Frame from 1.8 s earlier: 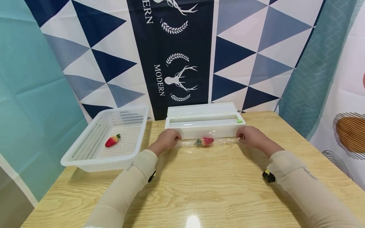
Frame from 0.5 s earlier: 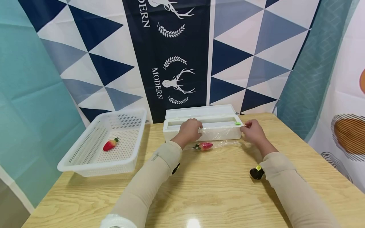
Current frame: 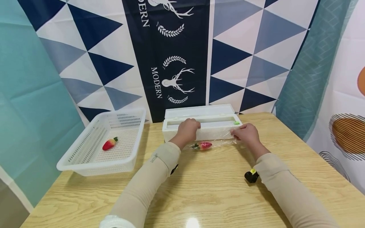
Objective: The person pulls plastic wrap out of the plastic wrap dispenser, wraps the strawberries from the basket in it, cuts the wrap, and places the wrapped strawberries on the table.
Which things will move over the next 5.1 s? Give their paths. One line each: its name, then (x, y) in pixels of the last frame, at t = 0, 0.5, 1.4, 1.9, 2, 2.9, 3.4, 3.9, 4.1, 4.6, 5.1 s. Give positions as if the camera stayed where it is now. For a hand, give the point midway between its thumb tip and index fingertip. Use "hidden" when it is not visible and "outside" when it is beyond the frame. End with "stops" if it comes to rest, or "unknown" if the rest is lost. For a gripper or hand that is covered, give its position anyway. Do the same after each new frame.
sheet of clear plastic wrap: (212, 139) (211, 139) (210, 138) (204, 140) stops
left hand: (202, 131) (203, 132) (206, 130) (231, 121) (234, 121) (244, 126) (243, 125) (231, 123) (229, 125) (222, 125) (213, 126)

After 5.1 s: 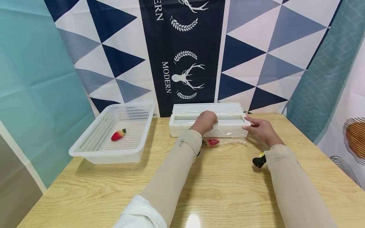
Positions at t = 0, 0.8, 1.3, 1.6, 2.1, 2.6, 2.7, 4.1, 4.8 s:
left hand: (221, 123) (218, 124) (216, 124) (214, 124) (207, 124) (197, 123) (196, 123) (178, 123) (182, 123)

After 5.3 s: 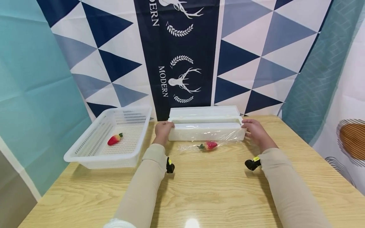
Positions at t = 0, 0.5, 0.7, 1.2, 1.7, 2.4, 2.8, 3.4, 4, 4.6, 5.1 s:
red strawberry with green leaves: (210, 146) (210, 146) (211, 148) (213, 148) (213, 155) (212, 162) (211, 158) (211, 156) (212, 154) (210, 151) (209, 149)
sheet of clear plastic wrap: (211, 138) (211, 138) (215, 147) (214, 145) (213, 154) (213, 161) (211, 158) (211, 156) (212, 154) (211, 151) (211, 150)
left hand: (179, 126) (204, 139) (212, 152) (214, 150) (211, 156) (212, 161) (211, 157) (211, 158) (213, 156) (216, 154) (214, 151)
right hand: (248, 122) (244, 122) (229, 146) (225, 149) (229, 154) (223, 160) (221, 158) (220, 158) (219, 156) (219, 151) (224, 150)

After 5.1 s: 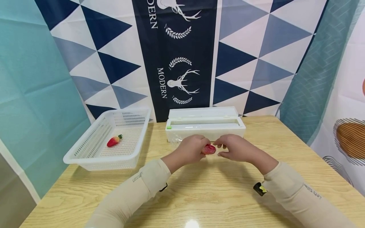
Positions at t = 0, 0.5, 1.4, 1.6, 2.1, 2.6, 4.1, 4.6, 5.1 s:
red strawberry with green leaves: (208, 149) (208, 146) (208, 135) (210, 134) (212, 137) (208, 138) (210, 134) (209, 134) (208, 141)
sheet of clear plastic wrap: (209, 149) (213, 148) (210, 135) (210, 134) (212, 137) (208, 138) (205, 134) (205, 134) (206, 140)
left hand: (212, 151) (215, 148) (216, 137) (217, 135) (219, 139) (215, 139) (196, 132) (197, 124) (209, 134)
right hand: (223, 150) (223, 145) (223, 134) (223, 132) (224, 134) (219, 135) (221, 133) (220, 133) (218, 138)

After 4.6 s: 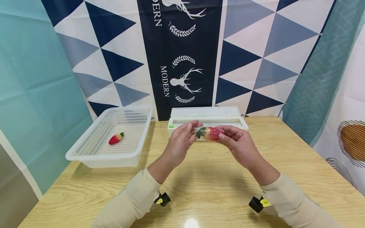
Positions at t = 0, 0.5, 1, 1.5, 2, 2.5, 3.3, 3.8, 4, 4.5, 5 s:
red strawberry with green leaves: (212, 134) (211, 140) (213, 144) (211, 139) (209, 142) (208, 146) (205, 145) (200, 145) (198, 146) (189, 148) (181, 146)
sheet of clear plastic wrap: (209, 134) (209, 139) (211, 143) (209, 139) (208, 142) (208, 146) (205, 145) (200, 145) (198, 146) (189, 148) (181, 146)
left hand: (201, 123) (213, 133) (214, 137) (213, 136) (215, 141) (216, 147) (213, 148) (208, 147) (206, 148) (197, 150) (188, 149)
right hand: (224, 132) (221, 138) (222, 138) (222, 139) (221, 141) (219, 143) (217, 144) (218, 147) (218, 149) (223, 150) (225, 153)

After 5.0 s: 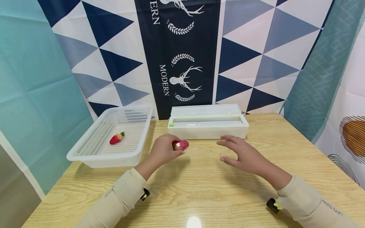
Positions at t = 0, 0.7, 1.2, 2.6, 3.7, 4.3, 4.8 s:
red strawberry with green leaves: (181, 145) (172, 142) (168, 138) hidden hidden (156, 132) (156, 132)
sheet of clear plastic wrap: (181, 145) (172, 142) (168, 138) hidden hidden (155, 132) (155, 132)
left hand: (188, 148) (179, 144) (173, 141) (168, 133) (176, 129) (186, 125) (188, 125)
right hand: (225, 151) (226, 154) (225, 155) (225, 152) (235, 142) (243, 124) (243, 121)

